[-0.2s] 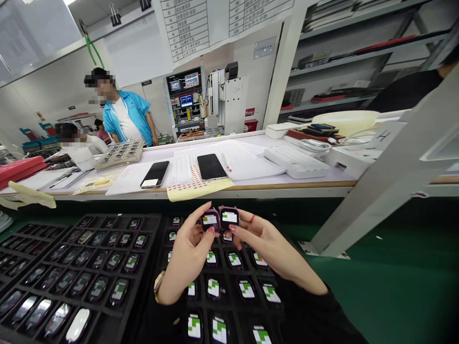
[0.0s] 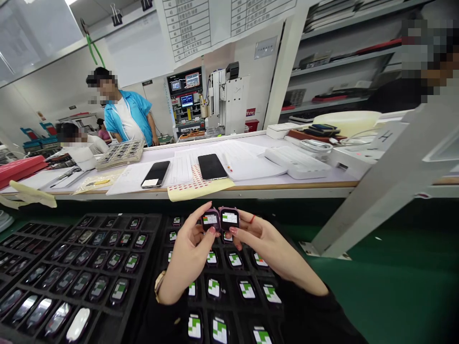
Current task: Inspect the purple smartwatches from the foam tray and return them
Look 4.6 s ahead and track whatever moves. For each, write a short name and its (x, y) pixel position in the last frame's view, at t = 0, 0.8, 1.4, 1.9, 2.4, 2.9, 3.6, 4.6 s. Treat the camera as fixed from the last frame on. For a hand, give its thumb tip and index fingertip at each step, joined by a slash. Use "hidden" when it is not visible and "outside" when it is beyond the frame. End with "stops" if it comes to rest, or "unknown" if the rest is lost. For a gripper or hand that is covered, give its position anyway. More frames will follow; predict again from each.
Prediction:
right hand: (225, 226)/(219, 214) (244, 203)/(223, 209) (241, 207)/(221, 208) (241, 208)/(222, 209) (230, 224)/(221, 207) (230, 224)/(220, 210) (230, 219)/(220, 210) (230, 225)/(219, 208)

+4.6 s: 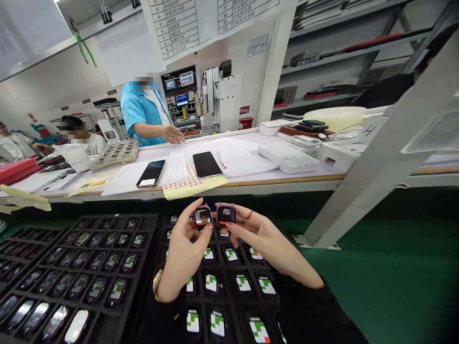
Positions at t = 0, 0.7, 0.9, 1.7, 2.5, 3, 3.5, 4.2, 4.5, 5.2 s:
purple smartwatch: (202, 217) (202, 216) (203, 216) (200, 217) (199, 215) (196, 215) (202, 219) (213, 222) (219, 226) (218, 228)
purple smartwatch: (227, 215) (240, 211) (238, 211) (231, 215) (255, 220) hidden hidden hidden hidden hidden
left hand: (211, 225)/(201, 201) (212, 224)/(202, 200) (214, 223)/(203, 200) (210, 223)/(200, 201) (211, 223)/(195, 197) (209, 223)/(192, 197) (216, 230)/(197, 200) (223, 234)/(207, 203) (233, 246)/(212, 206) (230, 249)/(218, 210)
right hand: (223, 221)/(214, 205) (239, 212)/(226, 203) (238, 212)/(226, 203) (230, 217)/(219, 203) (251, 229)/(243, 202) unknown

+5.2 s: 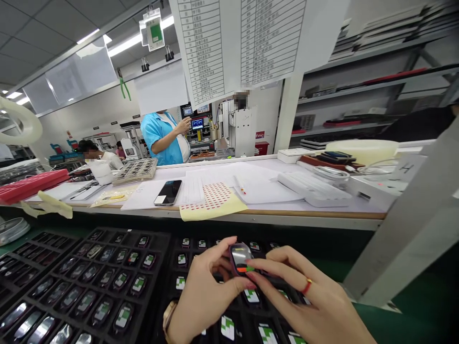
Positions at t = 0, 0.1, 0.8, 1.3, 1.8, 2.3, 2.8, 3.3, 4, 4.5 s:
purple smartwatch: (241, 258) (244, 261) (212, 241) (208, 239) (205, 238) (221, 244) (242, 256) (242, 257) (242, 257) (246, 258)
clear screen protector film: hidden hidden hidden (282, 238) (280, 237) (264, 251) (243, 257) stops
left hand: (254, 285)/(239, 238) (255, 289)/(243, 241) (220, 254)/(207, 222) (216, 249)/(203, 221) (212, 245)/(200, 220) (229, 257)/(214, 224) (251, 274)/(238, 236) (251, 272)/(238, 239) (247, 272)/(240, 241) (248, 278)/(241, 239)

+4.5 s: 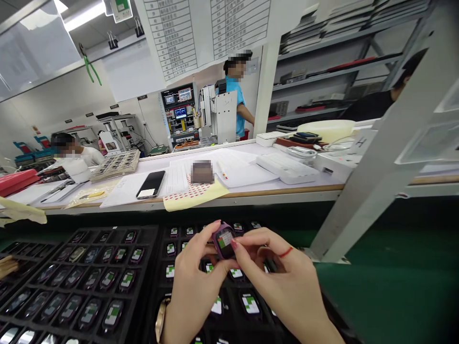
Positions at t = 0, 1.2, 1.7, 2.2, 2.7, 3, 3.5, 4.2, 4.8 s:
purple smartwatch: (225, 242) (231, 249) (185, 259) outside outside outside outside hidden hidden
purple smartwatch: outside outside outside outside outside outside outside (204, 238) (212, 230)
purple smartwatch: hidden hidden outside outside outside outside outside (238, 234) (247, 227)
left hand: (229, 259)/(221, 223) (234, 262)/(230, 224) (191, 275)/(179, 239) outside/(162, 319) (176, 337)/(182, 332) (188, 334)/(195, 339) (189, 339)/outside (220, 250)/(199, 220) (217, 235)/(207, 218)
right hand: (238, 241)/(237, 249) (232, 248)/(216, 236) (331, 235)/(270, 239) (289, 329)/outside (299, 335)/outside (298, 341)/outside (285, 311)/(289, 333) (229, 234)/(220, 222) (239, 224)/(231, 219)

